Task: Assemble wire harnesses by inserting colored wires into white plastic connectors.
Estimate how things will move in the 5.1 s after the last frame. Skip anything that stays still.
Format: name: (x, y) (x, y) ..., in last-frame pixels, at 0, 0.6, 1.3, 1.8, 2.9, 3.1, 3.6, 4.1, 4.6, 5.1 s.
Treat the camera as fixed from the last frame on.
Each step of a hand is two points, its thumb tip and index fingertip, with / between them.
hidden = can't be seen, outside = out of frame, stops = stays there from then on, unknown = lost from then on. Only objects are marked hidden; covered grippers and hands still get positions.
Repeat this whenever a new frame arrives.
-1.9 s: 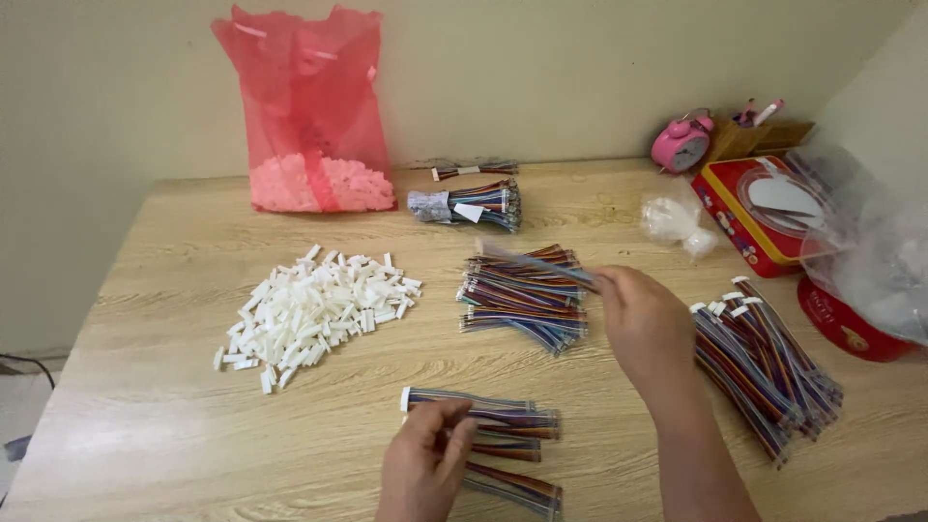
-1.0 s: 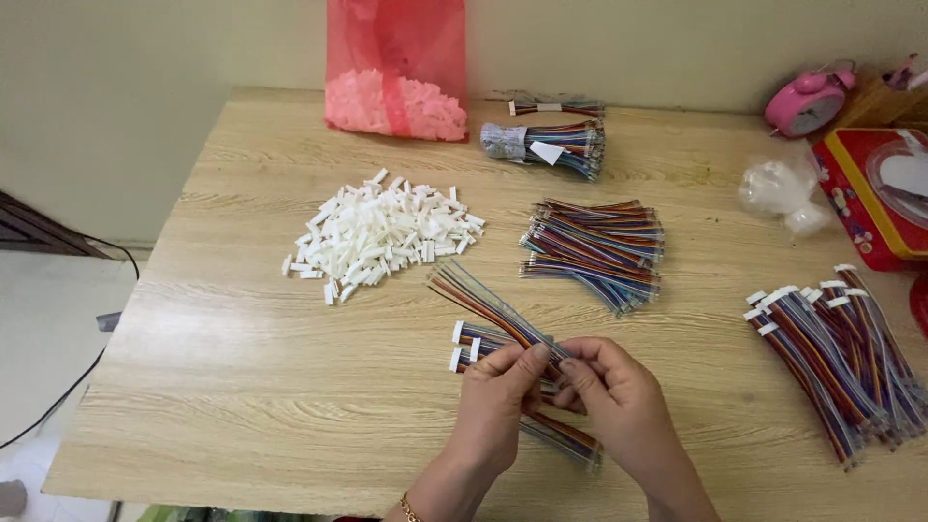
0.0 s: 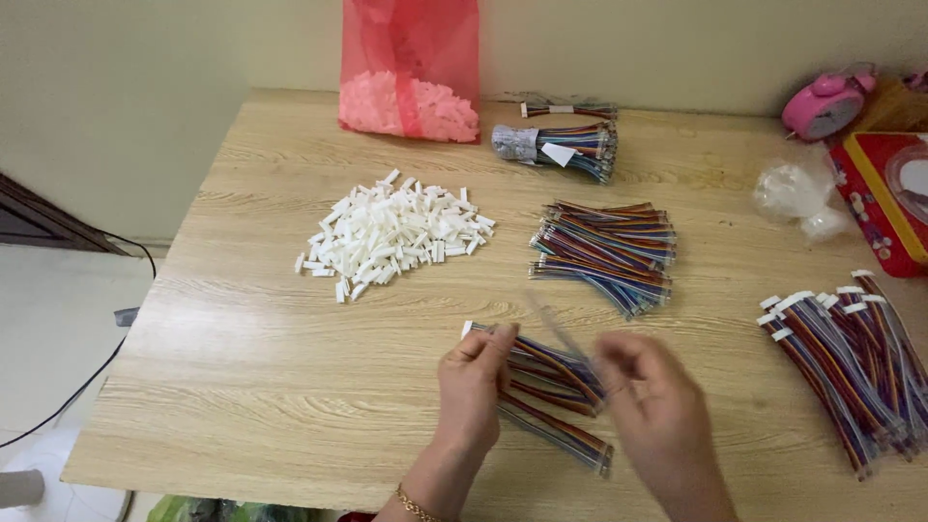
left hand: (509, 329)/(509, 351) (536, 349)/(544, 358) (537, 359)/(546, 356) (537, 359)/(543, 360) (534, 360)/(539, 366) (529, 355)/(536, 366) (525, 355)/(537, 359) (520, 374)/(542, 340) (500, 331)/(511, 305) (447, 252)/(427, 242)
right hand: (602, 364)/(599, 346) (550, 368)/(537, 364) (556, 369)/(550, 374) (560, 375)/(554, 375) (559, 381)/(557, 385) (555, 378)/(548, 378) (549, 367)/(543, 375) (559, 366)/(550, 375) (564, 363)/(555, 371) (565, 356)/(554, 364)

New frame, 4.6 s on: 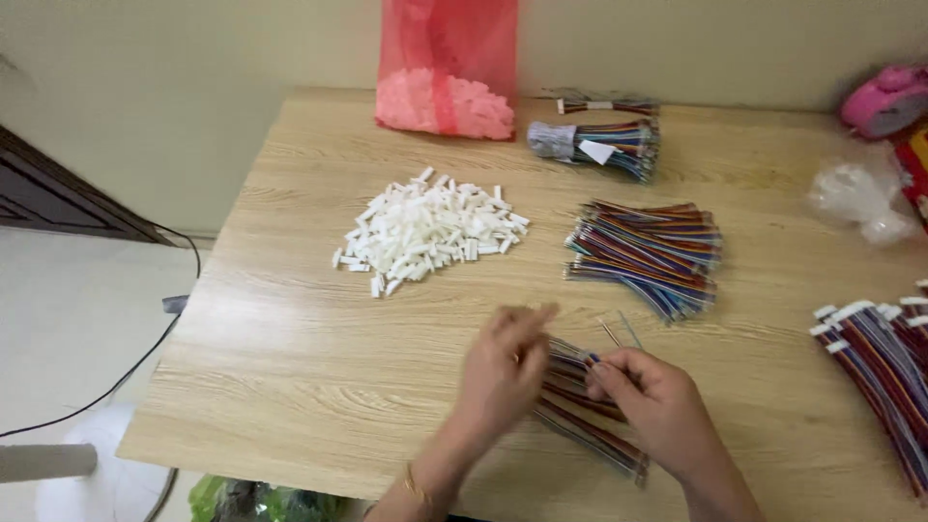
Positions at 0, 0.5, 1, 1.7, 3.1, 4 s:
multicolored wire bundle: (606, 358) (608, 353) (612, 355) (598, 369) (605, 375) (642, 400)
white plastic connector: hidden hidden hidden (547, 354) (569, 367) (561, 366)
left hand: (538, 337)/(550, 310) (483, 252)/(463, 242) (488, 267)/(476, 269) (552, 367)/(557, 337) (570, 389)/(586, 359) (550, 368)/(568, 344)
right hand: (603, 371)/(593, 379) (604, 363)/(592, 371) (604, 364)/(593, 373) (584, 382)/(575, 387) (596, 385)/(587, 390) (583, 391)/(587, 401)

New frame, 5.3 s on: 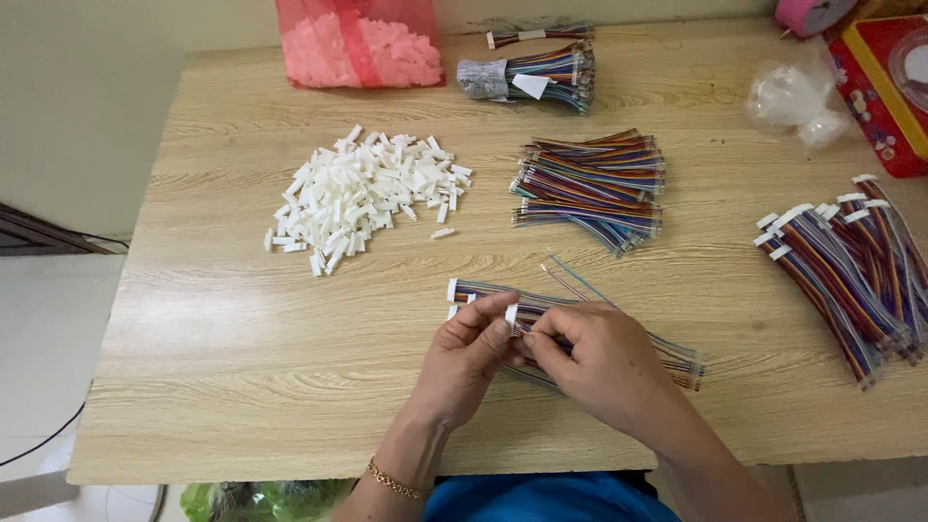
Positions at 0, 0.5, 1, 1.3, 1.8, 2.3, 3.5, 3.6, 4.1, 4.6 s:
left hand: (502, 323)/(515, 299) (507, 329)/(517, 301) (509, 331)/(517, 303) (510, 332)/(517, 303) (508, 330)/(514, 301) (521, 336)/(526, 308) (520, 333)/(529, 309) (519, 329)/(527, 306) (523, 335)/(529, 308) (515, 331)/(524, 306)

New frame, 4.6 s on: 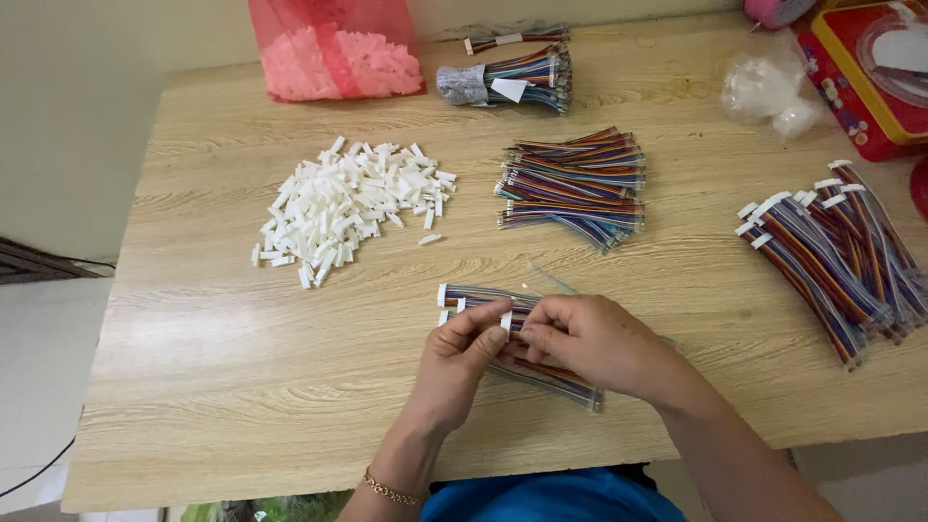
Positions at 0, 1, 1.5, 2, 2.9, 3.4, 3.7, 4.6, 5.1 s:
multicolored wire bundle: (592, 331) (592, 328) (530, 313) (503, 312) (492, 296) (483, 302) (510, 318) (514, 316) (522, 323)
white plastic connector: (506, 322) (507, 326) (464, 308) (426, 301) hidden hidden hidden hidden hidden
left hand: (501, 333)/(510, 308) (502, 337)/(513, 310) (464, 323)/(471, 295) (423, 312)/(429, 287) (554, 339)/(536, 322) (524, 322)/(529, 333) (453, 295)/(466, 301) (503, 321)/(508, 323) (507, 325)/(517, 319)
right hand: (524, 333)/(529, 343) (520, 338)/(531, 348) (559, 318)/(543, 300) (572, 330)/(566, 327) (559, 325)/(549, 332) (550, 335)/(552, 344) (585, 335)/(580, 339) (519, 330)/(509, 325) (528, 336)/(524, 335)

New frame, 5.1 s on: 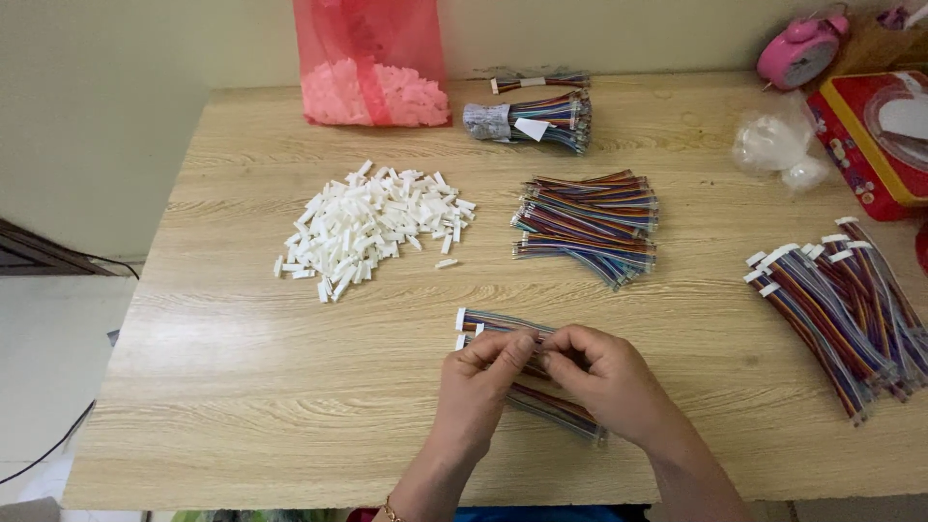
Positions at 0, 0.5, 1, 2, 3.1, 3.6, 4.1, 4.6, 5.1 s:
multicolored wire bundle: (542, 345) (541, 350) (550, 352) (551, 360) (570, 371) (572, 371) (594, 382) (602, 387) (602, 384)
white plastic connector: hidden hidden (519, 344) (521, 360) (522, 360) (524, 361) (528, 362) stops
left hand: (528, 346)/(538, 340) (528, 347)/(535, 350) (511, 353)/(503, 334) (519, 352)/(526, 361) (517, 344)/(528, 355) (520, 346)/(528, 355) (525, 350)/(537, 355) (523, 349)/(537, 355) (533, 357)/(543, 361)
right hand: (547, 358)/(542, 357) (543, 359)/(535, 358) (555, 355)/(550, 361) (555, 358)/(561, 368) stops

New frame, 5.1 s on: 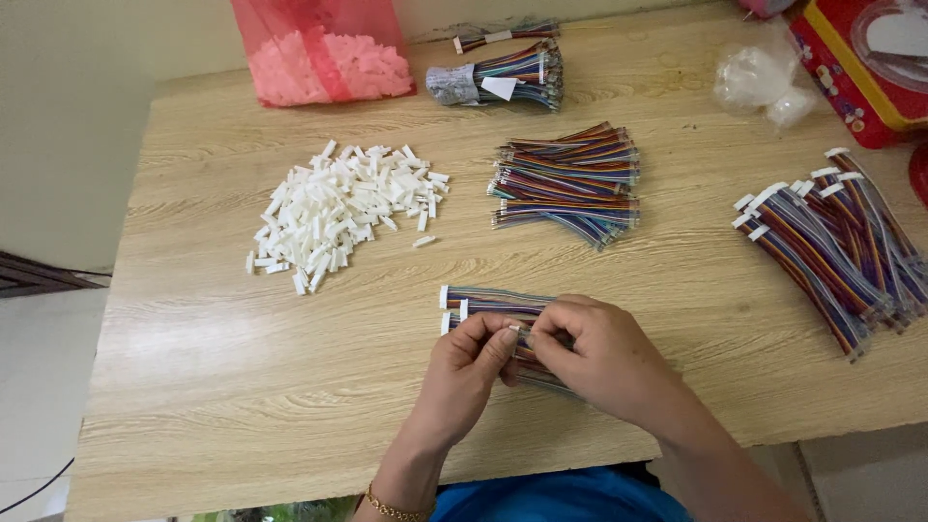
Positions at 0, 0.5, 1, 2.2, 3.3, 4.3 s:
multicolored wire bundle: (587, 354) (595, 353) (564, 345) (520, 319) stops
white plastic connector: (515, 335) (518, 345) (491, 337) (454, 310) stops
multicolored wire bundle: hidden hidden hidden (586, 189) (468, 282) (475, 283)
left hand: (513, 333)/(524, 337) (513, 341)/(520, 348) (487, 331)/(498, 337) (501, 316)/(500, 302) (510, 299)/(522, 305) (491, 288)/(498, 309)
right hand: (530, 341)/(543, 343) (526, 347)/(539, 349) (508, 334)/(516, 332) (654, 230)/(651, 221) (538, 294)/(533, 293) (550, 298)/(550, 302)

